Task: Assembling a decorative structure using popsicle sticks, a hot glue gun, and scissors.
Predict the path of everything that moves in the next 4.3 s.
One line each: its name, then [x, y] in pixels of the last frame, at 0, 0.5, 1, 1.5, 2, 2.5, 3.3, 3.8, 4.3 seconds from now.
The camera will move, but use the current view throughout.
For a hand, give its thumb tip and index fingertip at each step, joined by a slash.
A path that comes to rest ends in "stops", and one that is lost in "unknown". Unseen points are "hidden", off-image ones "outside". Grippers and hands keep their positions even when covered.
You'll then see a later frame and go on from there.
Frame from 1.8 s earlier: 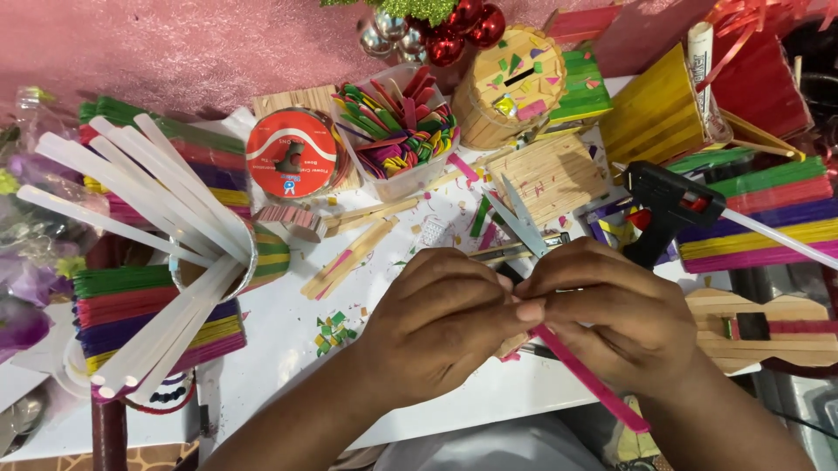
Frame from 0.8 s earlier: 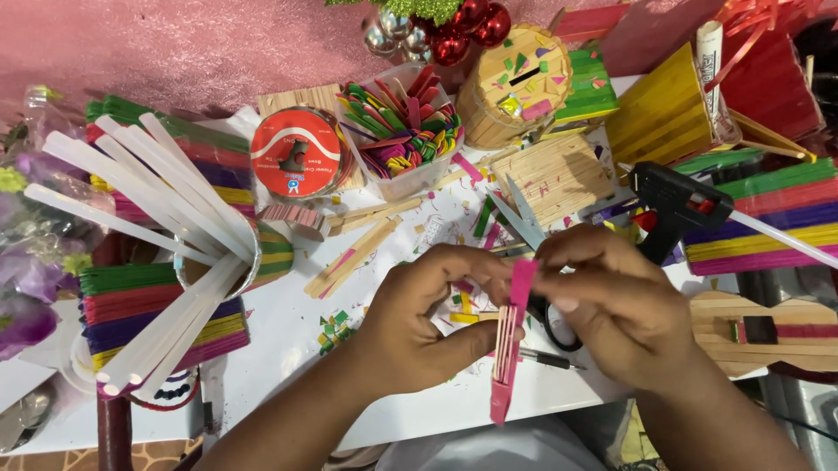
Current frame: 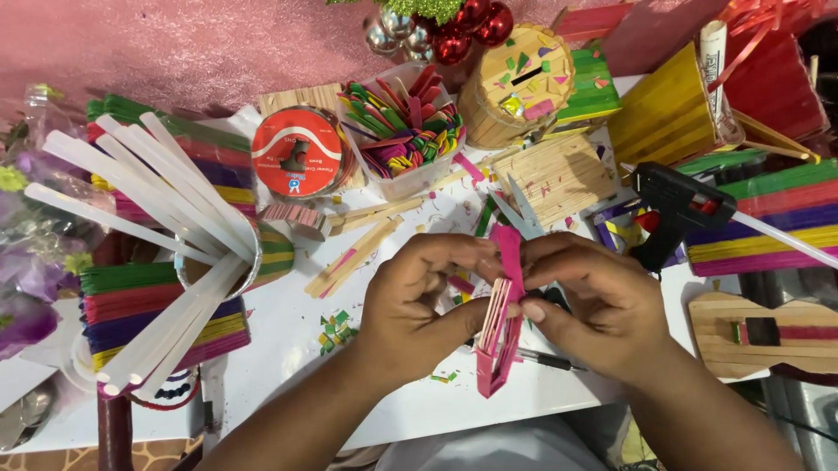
pink popsicle stick frame: [499, 330] [503, 333] [509, 339] [505, 334] [508, 337] [510, 341] [562, 253] [520, 256] [519, 266]
left hand: [504, 309]/[484, 249] [509, 308]/[485, 265] [508, 315]/[490, 284] [502, 315]/[485, 285] [498, 315]/[464, 273] [503, 318]/[468, 276] [482, 320]/[482, 322] [500, 313]/[520, 292] [499, 279]/[503, 281]
right hand: [527, 307]/[525, 285] [523, 310]/[522, 291] [515, 321]/[524, 293] [515, 323]/[527, 293] [525, 318]/[545, 274] [539, 302]/[534, 276] [557, 275]/[574, 241] [528, 289]/[539, 265] [519, 301]/[534, 283]

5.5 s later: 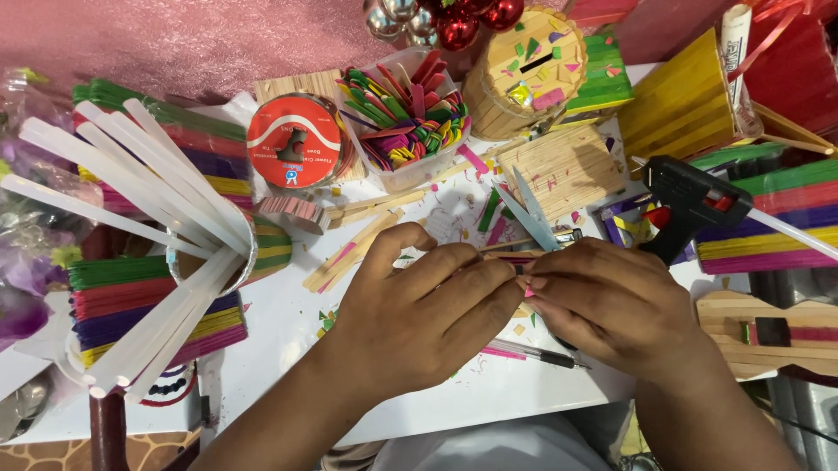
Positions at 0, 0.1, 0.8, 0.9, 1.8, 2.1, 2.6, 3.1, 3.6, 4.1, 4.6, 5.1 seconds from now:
pink popsicle stick frame: [520, 272] [519, 272] [552, 265] [549, 273] [511, 317] [511, 337] [524, 293] [539, 305] [546, 311] [545, 312] [523, 302] [522, 296]
left hand: [507, 287]/[512, 288] [507, 287]/[511, 288] [491, 285]/[471, 284] [475, 253]/[469, 245] [519, 296]/[514, 278] [497, 279]/[504, 285] [539, 326]/[541, 268] [538, 328]/[533, 293] [540, 338]/[553, 307] [542, 341]/[548, 314] [473, 261]/[476, 199] [480, 253]/[490, 226]
right hand: [528, 298]/[536, 289] [530, 298]/[535, 289] [592, 267]/[604, 244] [588, 268]/[600, 246] [541, 284]/[541, 279] [621, 242]/[625, 276] [557, 291]/[536, 273] [553, 302]/[540, 289] [573, 328]/[561, 307] [588, 327]/[560, 306] [645, 236]/[628, 236] [544, 285]/[543, 237]

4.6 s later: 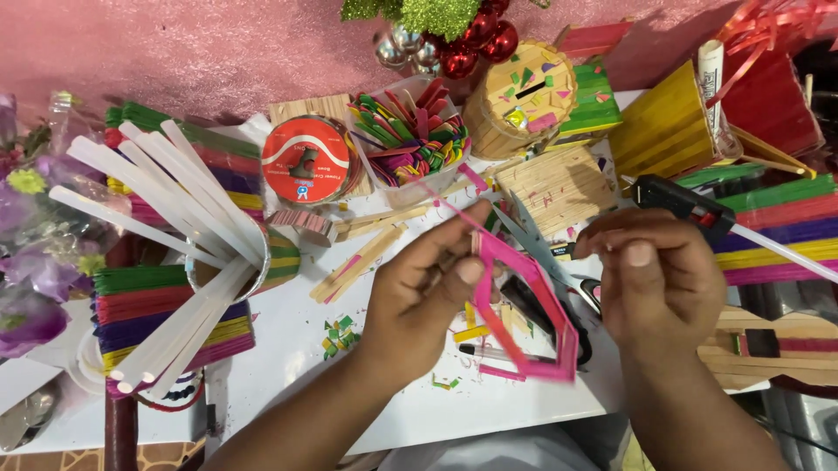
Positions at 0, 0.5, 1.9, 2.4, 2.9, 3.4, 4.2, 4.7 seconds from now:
pink popsicle stick frame: [521, 307] [520, 303] [482, 229] [449, 310] [457, 319] [412, 286] [489, 285] [463, 300]
left hand: [475, 268]/[477, 212] [481, 262]/[490, 238] [373, 208]/[390, 182] [382, 204]/[445, 206] [418, 220]/[479, 234] [395, 203]/[456, 235] [476, 304]/[479, 280] [493, 311]/[487, 285]
right hand: [633, 246]/[618, 246] [541, 293]/[539, 248] [582, 277]/[591, 231] [575, 438]/[544, 365] [587, 344]/[575, 321] [658, 282]/[643, 287] [577, 334]/[586, 278] [569, 342]/[582, 289]

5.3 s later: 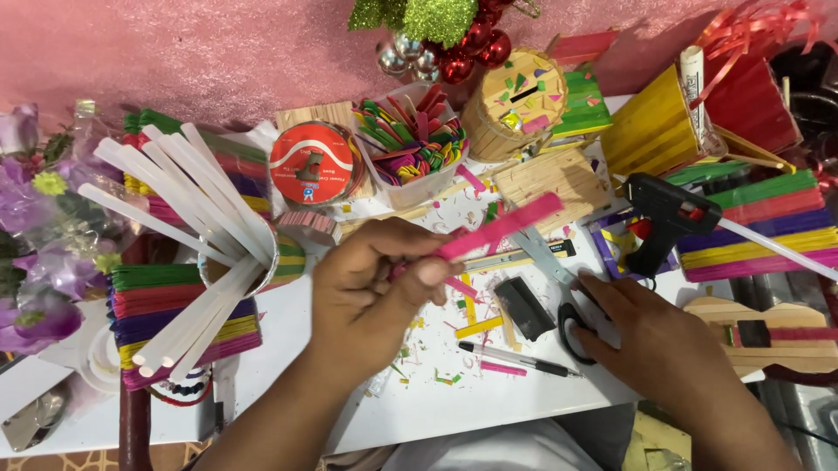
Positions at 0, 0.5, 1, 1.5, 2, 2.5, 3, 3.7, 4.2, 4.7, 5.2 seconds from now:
pink popsicle stick frame: [432, 262] [437, 281] [445, 281] [468, 277] [461, 309] [470, 309] [477, 295] [475, 284] [477, 281] [475, 302] [476, 297]
black-handled scissors: [566, 280] [557, 341] stops
short pink stick piece: [471, 178] [477, 187] [482, 195] [481, 258] [503, 274] [495, 284] [491, 278] [488, 264] [490, 265] [497, 276] [493, 277]
left hand: [437, 269]/[433, 251] [409, 239]/[424, 228] [414, 234]/[451, 226] [450, 259]/[463, 248] [459, 252]/[491, 251] [466, 262]/[486, 262] [473, 268]/[479, 251] [471, 270]/[476, 252] [472, 272]/[476, 253] [465, 261]/[484, 246] [465, 261]/[483, 246]
right hand: [578, 333]/[584, 274] [498, 203]/[501, 204] [489, 208]/[507, 212] [504, 290]/[513, 276] [549, 275]/[562, 257] [529, 265]/[523, 249] [497, 285]/[497, 259] [503, 284]/[506, 263] [508, 283]/[510, 263] [511, 282]/[526, 265] [507, 285]/[514, 264]

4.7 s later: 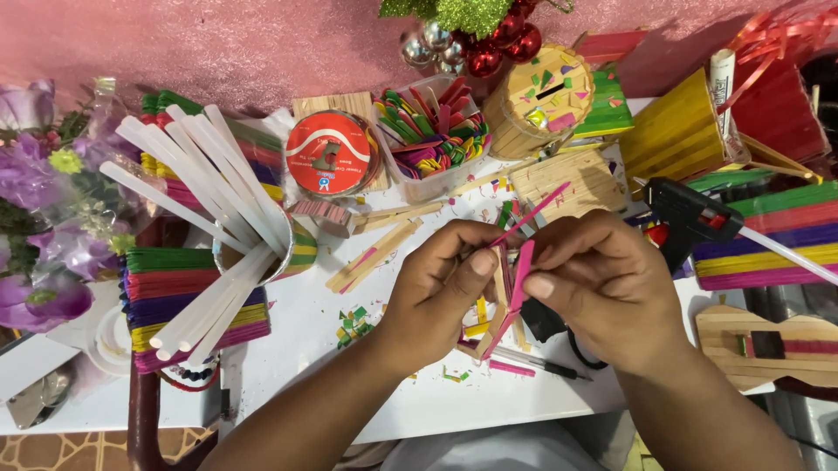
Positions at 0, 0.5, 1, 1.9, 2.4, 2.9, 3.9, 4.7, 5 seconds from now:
pink popsicle stick frame: [494, 301] [495, 295] [494, 295] [419, 235] [416, 229] [406, 242] [473, 257] stops
black-handled scissors: [580, 343] [580, 343] [580, 343] [580, 343] [580, 343] [580, 343] [579, 281] [598, 309] [620, 322]
short pink stick piece: [521, 275] [516, 276] [513, 276] [565, 228] stops
black and clear pen: [530, 360] [530, 360] [530, 360] [530, 360] [511, 317] [534, 329] stops
left hand: [486, 259]/[505, 244] [487, 258]/[503, 244] [493, 266]/[506, 248] [385, 210]/[387, 194] [374, 208]/[373, 187] [368, 219]/[372, 198] [450, 241]/[460, 232] [498, 266]/[503, 232] [501, 266]/[503, 241]
right hand: [533, 282]/[550, 265] [527, 285]/[536, 263] [526, 285]/[528, 265] [508, 293]/[493, 289] [529, 339]/[517, 312] [562, 249]/[537, 241] [632, 332]/[638, 316] [631, 366]/[609, 310] [626, 375]/[610, 326]

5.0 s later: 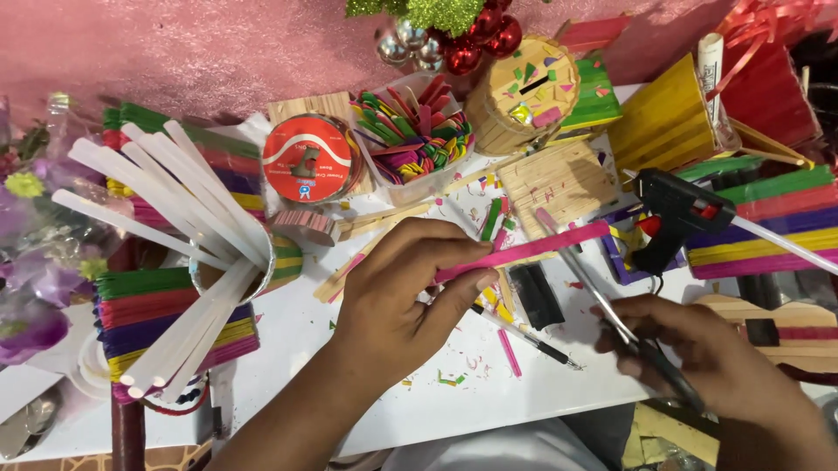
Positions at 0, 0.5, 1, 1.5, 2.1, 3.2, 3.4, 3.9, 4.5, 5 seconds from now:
pink popsicle stick frame: [461, 272] [400, 267] [396, 263] [394, 268] [397, 269] [436, 283] [447, 313] [432, 303] [466, 291] [457, 317]
black-handled scissors: [613, 318] [570, 326] [559, 316] [557, 319] [555, 321] [533, 301] [524, 317] stops
long pink stick piece: hidden hidden hidden hidden hidden [531, 84] [531, 84] [543, 123] [477, 270] [494, 273]
left hand: [486, 275]/[487, 249] [504, 293]/[505, 280] [516, 305]/[514, 287] [517, 303]/[512, 289] [520, 303]/[516, 287] [423, 246]/[432, 212] [445, 271]/[443, 251] [442, 244]/[460, 243] [447, 274]/[479, 236] [454, 274]/[494, 244]
right hand: [621, 370]/[603, 320] [568, 386]/[568, 312] [558, 373]/[565, 306] [556, 380]/[562, 308] [557, 380]/[563, 313] [558, 333]/[554, 297] [576, 127]/[601, 139] [573, 148]/[558, 129] [508, 290]/[508, 270] [562, 270]/[517, 258]

